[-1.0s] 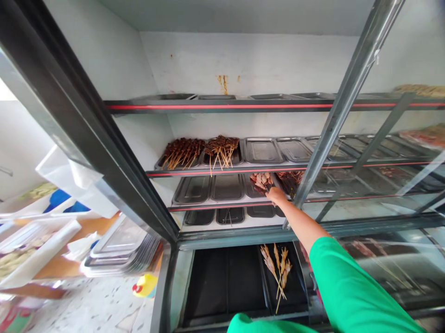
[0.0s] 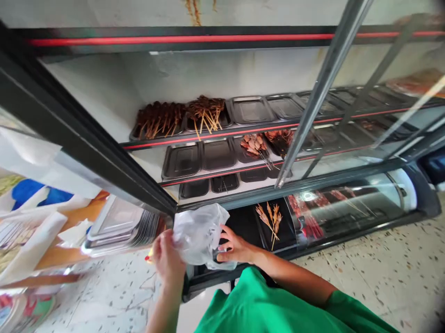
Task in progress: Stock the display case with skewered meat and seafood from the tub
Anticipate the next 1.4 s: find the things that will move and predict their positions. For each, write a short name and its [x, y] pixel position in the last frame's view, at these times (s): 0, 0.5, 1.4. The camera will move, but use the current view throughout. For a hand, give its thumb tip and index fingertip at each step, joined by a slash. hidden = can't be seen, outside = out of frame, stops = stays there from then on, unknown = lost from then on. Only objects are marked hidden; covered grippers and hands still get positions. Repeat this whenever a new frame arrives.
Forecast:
empty thin plastic bag: [200, 235] [299, 239] outside
left hand: [167, 232]/[170, 231] [276, 242]/[261, 221] outside
right hand: [215, 263]/[217, 226] [309, 264]/[300, 259] outside

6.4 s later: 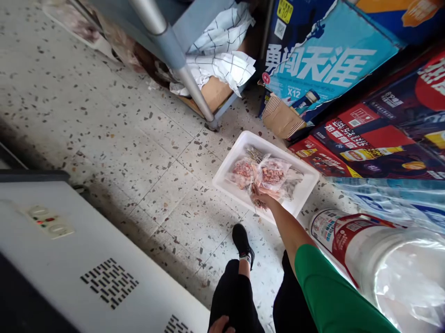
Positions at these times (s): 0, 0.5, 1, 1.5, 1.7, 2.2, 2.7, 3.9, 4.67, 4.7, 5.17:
bunch of diced red meat skewers: [270, 176] [271, 176] [262, 186] outside hidden hidden hidden hidden hidden hidden hidden
clear plastic wrapping bag: [273, 173] [273, 173] [262, 182] outside hidden hidden hidden hidden hidden hidden hidden
right hand: [248, 198]/[253, 201] [247, 193]/[252, 200] [265, 214]/[273, 219] unknown

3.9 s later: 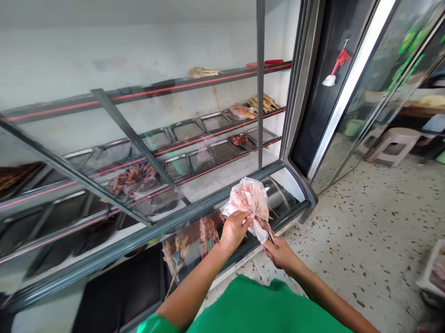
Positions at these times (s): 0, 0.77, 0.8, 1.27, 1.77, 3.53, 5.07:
bunch of diced red meat skewers: [249, 205] [258, 184] [259, 183] [265, 187] [269, 181] [263, 188] [253, 183]
clear plastic wrapping bag: [247, 201] [255, 181] [256, 181] [262, 183] [266, 178] [262, 185] [249, 183]
left hand: [251, 219]/[252, 216] [260, 194]/[260, 198] [260, 194]/[260, 198] [263, 196]/[265, 198] [270, 188]/[269, 189] [265, 202]/[267, 204] [247, 202]/[251, 201]
right hand: [262, 241]/[267, 249] [269, 212]/[276, 219] [270, 211]/[277, 218] [278, 208]/[286, 217] [279, 204]/[288, 212] [279, 213]/[281, 217] [268, 195]/[273, 206]

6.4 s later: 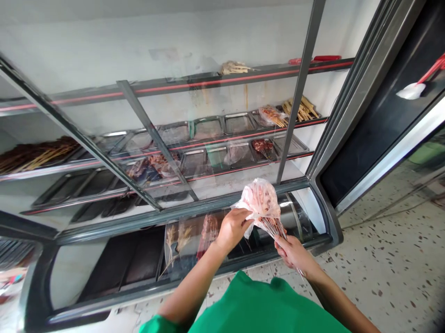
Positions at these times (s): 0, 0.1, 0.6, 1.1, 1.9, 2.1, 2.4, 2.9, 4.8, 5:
bunch of diced red meat skewers: [262, 204] [261, 204] [260, 206] [262, 206] [265, 206] [264, 207] [261, 208] [260, 206] [246, 226] [238, 236]
clear plastic wrapping bag: [259, 200] [259, 200] [257, 200] [258, 200] [261, 200] [260, 201] [256, 202] [257, 199] [234, 192] [228, 199]
left hand: [252, 218]/[252, 213] [254, 220]/[255, 215] [250, 223]/[251, 224] unknown

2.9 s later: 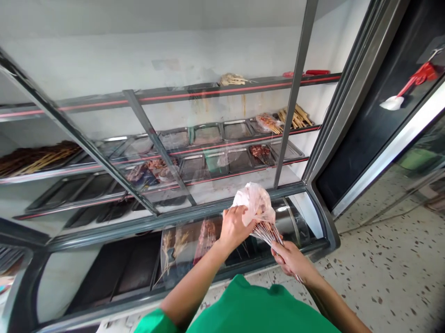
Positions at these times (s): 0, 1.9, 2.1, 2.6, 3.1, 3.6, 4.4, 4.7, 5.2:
bunch of diced red meat skewers: [257, 209] [243, 229] [235, 238] outside outside outside outside outside outside
clear plastic wrapping bag: [254, 203] [231, 196] [225, 202] [191, 283] outside hidden hidden hidden hidden
left hand: [251, 221]/[248, 209] [213, 180]/[214, 184] [224, 192]/[219, 184] [186, 270]/[182, 270] unknown
right hand: [268, 241]/[273, 254] [284, 249]/[297, 261] [276, 250]/[290, 258] outside/[272, 305] outside outside unknown

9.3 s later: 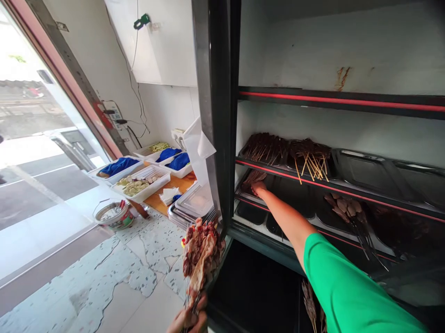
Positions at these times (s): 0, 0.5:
bunch of diced red meat skewers: [201, 255] [230, 255]
few pale meat-strip skewers: [253, 180] [260, 185]
left hand: [199, 303]/[202, 305] [251, 296]/[250, 304]
right hand: [249, 182]/[249, 188] [246, 294]/[248, 301]

